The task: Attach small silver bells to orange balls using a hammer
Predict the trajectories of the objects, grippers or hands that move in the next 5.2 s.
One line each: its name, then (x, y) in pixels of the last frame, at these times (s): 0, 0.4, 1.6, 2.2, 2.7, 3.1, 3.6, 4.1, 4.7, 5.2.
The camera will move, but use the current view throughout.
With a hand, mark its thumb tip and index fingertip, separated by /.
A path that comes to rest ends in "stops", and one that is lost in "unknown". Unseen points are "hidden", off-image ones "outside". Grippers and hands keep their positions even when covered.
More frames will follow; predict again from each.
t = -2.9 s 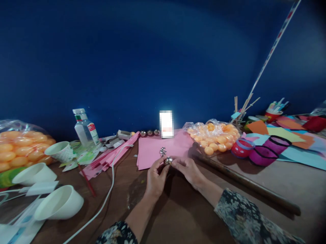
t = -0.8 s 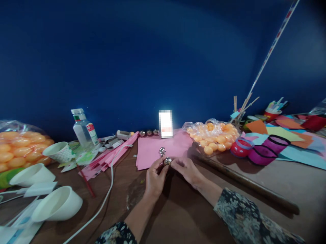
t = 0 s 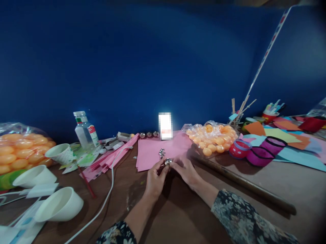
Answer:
claw hammer with wooden handle: (225, 173) (225, 173) (225, 173) (216, 172) (198, 179) (201, 174) (201, 173) (198, 177) stops
left hand: (168, 167)/(166, 157) (167, 165)/(166, 159) (169, 167)/(164, 156) (172, 170)/(168, 157) (172, 170)/(168, 159) (173, 170)/(168, 158) (169, 166)/(167, 156) (166, 165)/(166, 164) (168, 166)/(168, 162) (167, 166)/(167, 166)
right hand: (171, 162)/(174, 164) (170, 164)/(170, 162) (213, 169)/(208, 160) (210, 171)/(203, 160) (200, 184)/(198, 189) (201, 178)/(201, 187) (201, 176)/(199, 185) (198, 179)/(198, 188) stops

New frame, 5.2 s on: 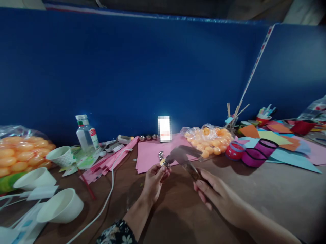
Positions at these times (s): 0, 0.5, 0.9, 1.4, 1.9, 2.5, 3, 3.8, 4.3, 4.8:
orange ball with silver bells: (164, 163) (163, 163) (165, 165) (168, 168) (167, 166) (168, 165) (166, 164) (164, 163) (161, 162) (155, 161)
claw hammer with wooden handle: (196, 176) (195, 176) (197, 177) (195, 181) (198, 176) (198, 174) (199, 173) (197, 177) (201, 174) (218, 175)
left hand: (166, 167)/(167, 167) (167, 167)/(165, 161) (170, 169)/(166, 158) (173, 172)/(171, 166) (171, 170)/(167, 159) (171, 170)/(167, 158) (166, 167)/(166, 158) (163, 164)/(168, 163) (157, 162)/(163, 162) (153, 161)/(157, 160)
right hand: (197, 179)/(195, 186) (196, 180)/(195, 188) (198, 182)/(196, 189) (194, 185)/(189, 183) (198, 180)/(197, 187) (199, 177)/(198, 186) (200, 177)/(198, 186) (198, 179)/(198, 189) (201, 175)/(196, 180) (208, 168)/(204, 162)

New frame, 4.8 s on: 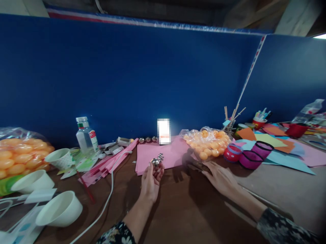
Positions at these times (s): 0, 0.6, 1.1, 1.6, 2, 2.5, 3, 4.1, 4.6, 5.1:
orange ball with silver bells: (155, 163) (149, 164) (150, 165) (150, 165) (156, 164) (166, 167) stops
left hand: (153, 163)/(157, 162) (149, 163)/(150, 164) (150, 164)/(149, 162) (150, 163)/(150, 162) (159, 165)/(154, 158) (169, 171)/(165, 162) (169, 173)/(166, 162) (168, 173)/(166, 163) (166, 174)/(167, 163) unknown
right hand: (207, 170)/(203, 164) (199, 168)/(196, 159) (163, 159)/(161, 161) (163, 159)/(161, 160) (169, 160)/(165, 162) (172, 168)/(171, 168) (172, 169)/(171, 171) (171, 169)/(171, 173) stops

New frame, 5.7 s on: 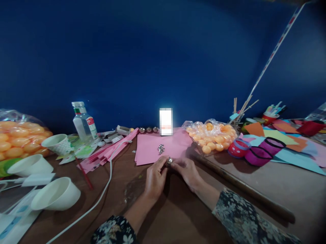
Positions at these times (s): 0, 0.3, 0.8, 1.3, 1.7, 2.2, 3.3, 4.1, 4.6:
orange ball with silver bells: (169, 161) (167, 160) (168, 161) (152, 154) (148, 155) (153, 154) (164, 159) stops
left hand: (166, 168)/(170, 157) (169, 166)/(167, 154) (169, 161)/(167, 155) (149, 153)/(150, 151) (146, 153)/(146, 152) (149, 153)/(150, 151) (162, 159)/(161, 152) stops
right hand: (171, 164)/(172, 165) (172, 161)/(172, 159) (170, 163)/(169, 158) (168, 151)/(165, 149) (162, 153)/(159, 152) (162, 151)/(160, 152) (171, 158)/(170, 159) stops

